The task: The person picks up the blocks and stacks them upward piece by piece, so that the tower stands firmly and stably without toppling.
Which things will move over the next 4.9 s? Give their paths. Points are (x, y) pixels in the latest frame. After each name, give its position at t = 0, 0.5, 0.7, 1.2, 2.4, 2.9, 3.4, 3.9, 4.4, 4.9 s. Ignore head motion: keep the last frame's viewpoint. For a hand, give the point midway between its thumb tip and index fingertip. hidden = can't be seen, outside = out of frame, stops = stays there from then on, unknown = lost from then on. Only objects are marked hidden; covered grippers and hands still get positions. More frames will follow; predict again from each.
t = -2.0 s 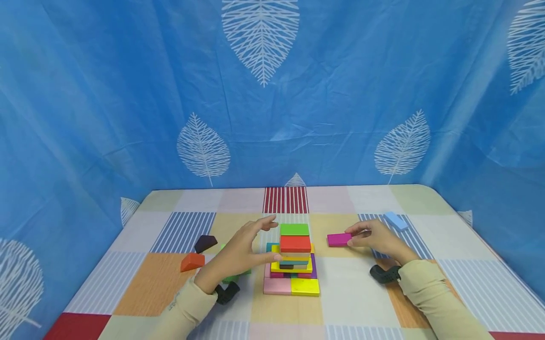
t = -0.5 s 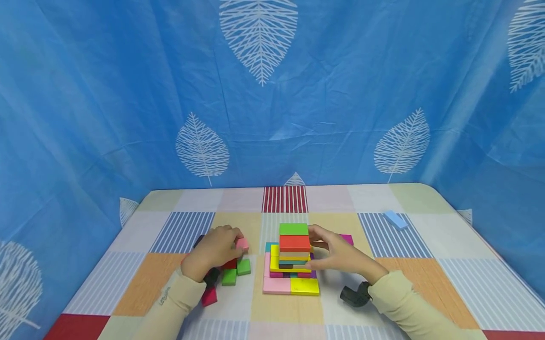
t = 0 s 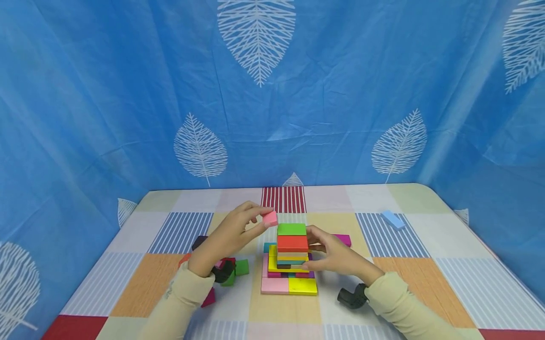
pink square block: (270, 218) (285, 227) stops
lime square block: hidden hidden hidden hidden (239, 230) (276, 210) (303, 226) stops
left hand: (272, 220) (287, 228) (287, 228) (267, 222) (242, 235) (279, 214) (306, 229) (301, 232) (268, 208) (248, 268)

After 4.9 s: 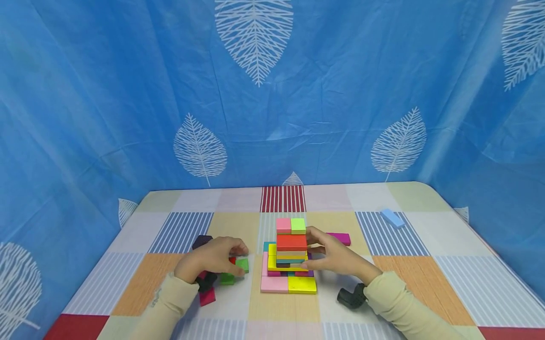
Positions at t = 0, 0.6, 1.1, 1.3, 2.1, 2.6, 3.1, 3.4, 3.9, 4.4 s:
green square block: (242, 265) (253, 247) (268, 234) (276, 236) (284, 238) stops
red square block: (232, 261) (232, 261) (232, 261) (232, 261) (232, 261) (232, 261) (232, 261) (229, 263) (235, 258) (260, 234)
left hand: (247, 267) (255, 252) (270, 238) (278, 240) (285, 243) (271, 234) (233, 260) (232, 269) (237, 262) (260, 239)

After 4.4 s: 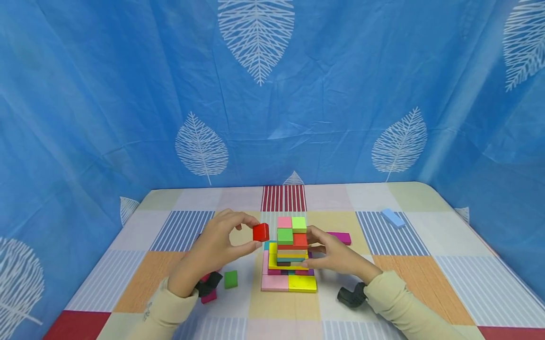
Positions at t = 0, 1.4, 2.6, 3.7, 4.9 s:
red square block: (261, 232) (300, 235) stops
green square block: (231, 279) (231, 279) (231, 279) (251, 227) (285, 219)
left hand: (261, 237) (295, 232) (261, 238) (252, 234) (284, 222)
right hand: (299, 250) (300, 246) (301, 237) stops

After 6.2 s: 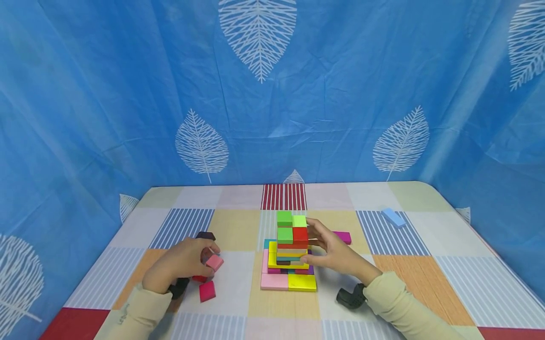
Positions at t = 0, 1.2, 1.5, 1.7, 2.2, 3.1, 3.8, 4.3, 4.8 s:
pink square block: (215, 263) (254, 218) (266, 206) (281, 205) (300, 215) stops
orange-red square block: (199, 278) (199, 278) (199, 278) (199, 278) (199, 278) (199, 278) (199, 278) (202, 273) (221, 269)
left hand: (217, 267) (255, 220) (267, 211) (282, 210) (301, 217) (285, 210) (224, 258) (206, 276) (223, 273)

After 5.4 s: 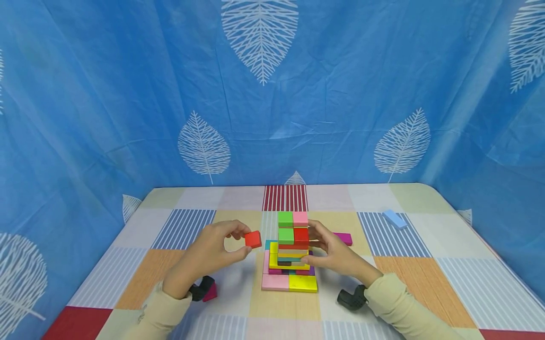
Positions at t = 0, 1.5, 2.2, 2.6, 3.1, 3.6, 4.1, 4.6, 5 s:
orange-red square block: (253, 239) (287, 232) stops
hot pink square block: (210, 293) (210, 293) (210, 293) (218, 287) (245, 239) (279, 219) (304, 229) stops
left hand: (251, 243) (270, 229) (214, 284) (216, 291) (247, 244) (280, 222) (305, 232) (302, 232) (286, 223)

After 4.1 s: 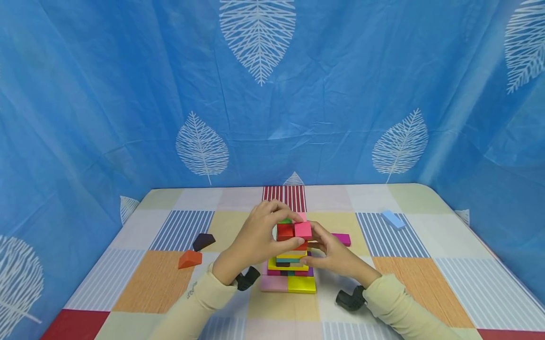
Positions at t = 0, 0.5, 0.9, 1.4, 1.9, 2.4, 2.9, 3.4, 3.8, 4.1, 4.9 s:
magenta rectangular block: (341, 239) (341, 239) (341, 239) (341, 239) (341, 239) (341, 239) (339, 241) (331, 223) (313, 207) (297, 214) (292, 217)
left hand: (303, 233) (300, 232) (284, 223) (284, 227) (285, 226) (287, 232) (287, 235) stops
right hand: (300, 242) (300, 242) (302, 233) (303, 225) (307, 223) (341, 226) (348, 245) (339, 225) (323, 210) (307, 215) (302, 218)

